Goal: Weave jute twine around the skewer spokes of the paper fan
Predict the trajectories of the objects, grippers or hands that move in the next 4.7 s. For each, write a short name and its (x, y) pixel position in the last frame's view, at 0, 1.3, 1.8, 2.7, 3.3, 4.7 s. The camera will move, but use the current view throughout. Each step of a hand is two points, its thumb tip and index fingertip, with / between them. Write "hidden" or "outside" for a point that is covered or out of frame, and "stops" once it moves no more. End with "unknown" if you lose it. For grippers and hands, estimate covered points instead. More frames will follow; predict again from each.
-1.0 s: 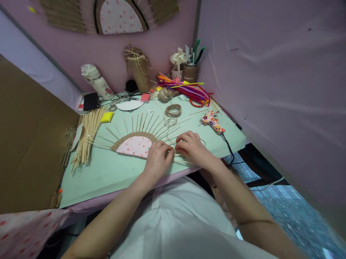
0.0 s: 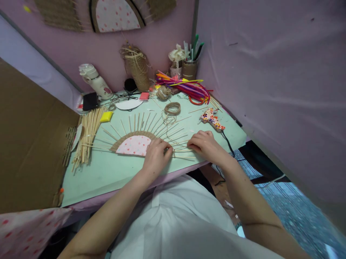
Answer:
left hand: (171, 148)/(172, 150) (171, 158)/(174, 153) (173, 156)/(175, 152) (173, 157)/(174, 153) (173, 156)/(174, 153) (174, 149)/(176, 148)
right hand: (189, 145)/(190, 148) (176, 146)/(175, 147) (176, 151)/(176, 151) (176, 156)/(173, 155) (180, 150)/(178, 144) (175, 147)/(175, 149)

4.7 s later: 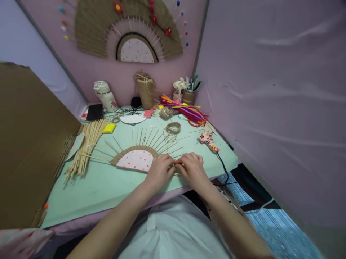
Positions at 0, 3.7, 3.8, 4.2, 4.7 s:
jute twine strand: (175, 161) (179, 157) (178, 158) (179, 161) (183, 163)
red and yellow scissors: hidden (193, 118) (198, 121) (218, 167) (206, 187)
right hand: (177, 164)/(177, 166) (195, 119)/(197, 117) (200, 122)/(203, 121) (218, 175)/(220, 165) (207, 195)/(205, 186)

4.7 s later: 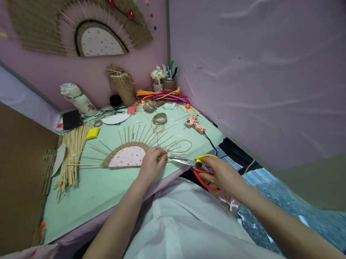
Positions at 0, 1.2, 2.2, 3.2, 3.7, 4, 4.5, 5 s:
jute twine strand: (172, 149) (172, 147) (167, 147) (165, 152) (163, 154) (163, 154) (168, 151) (168, 150)
red and yellow scissors: (196, 165) (189, 163) (174, 110) stops
left hand: (166, 154)/(167, 155) (164, 152)/(165, 153) (163, 161)/(166, 162) (166, 160)/(166, 158) stops
right hand: (198, 171)/(196, 164) (192, 168)/(197, 169) (176, 110)/(177, 109) (169, 154)/(168, 155) (168, 156)/(167, 157) (171, 160)/(165, 159) (189, 137)/(182, 133) (192, 126)/(196, 122)

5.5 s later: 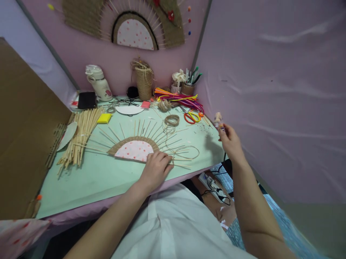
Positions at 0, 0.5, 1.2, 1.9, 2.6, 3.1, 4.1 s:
jute twine strand: (179, 153) (177, 153) (171, 152) stops
floral hot glue gun: (219, 122) (199, 160) (186, 158) stops
right hand: (219, 129)/(218, 126) (199, 166)/(205, 173) (188, 163)/(190, 168) stops

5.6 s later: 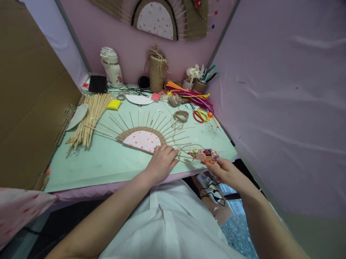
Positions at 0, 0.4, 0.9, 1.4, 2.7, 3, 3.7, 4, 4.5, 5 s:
floral hot glue gun: (205, 156) (198, 159) (198, 159) (203, 153) (195, 156) (196, 156) (212, 134) (216, 129) (215, 126) (217, 130)
right hand: (205, 163)/(208, 170) (199, 166)/(199, 168) (197, 165)/(199, 170) (202, 161)/(201, 162) (196, 161)/(202, 169) (196, 162)/(198, 167) unknown

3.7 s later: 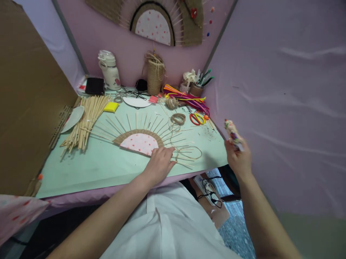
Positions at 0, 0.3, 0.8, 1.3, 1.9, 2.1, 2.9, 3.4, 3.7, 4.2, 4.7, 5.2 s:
floral hot glue gun: (208, 137) (212, 131) (212, 129) (214, 132) stops
left hand: (174, 161)/(175, 151) (174, 160)/(175, 151) (174, 161)/(175, 151) (175, 161)/(175, 151) (175, 161)/(175, 151) (175, 161)/(175, 151) (175, 161)/(176, 151) (175, 161)/(176, 151) (175, 161)/(176, 151) (175, 161)/(175, 151) (175, 161)/(176, 152) (177, 161)/(178, 159)

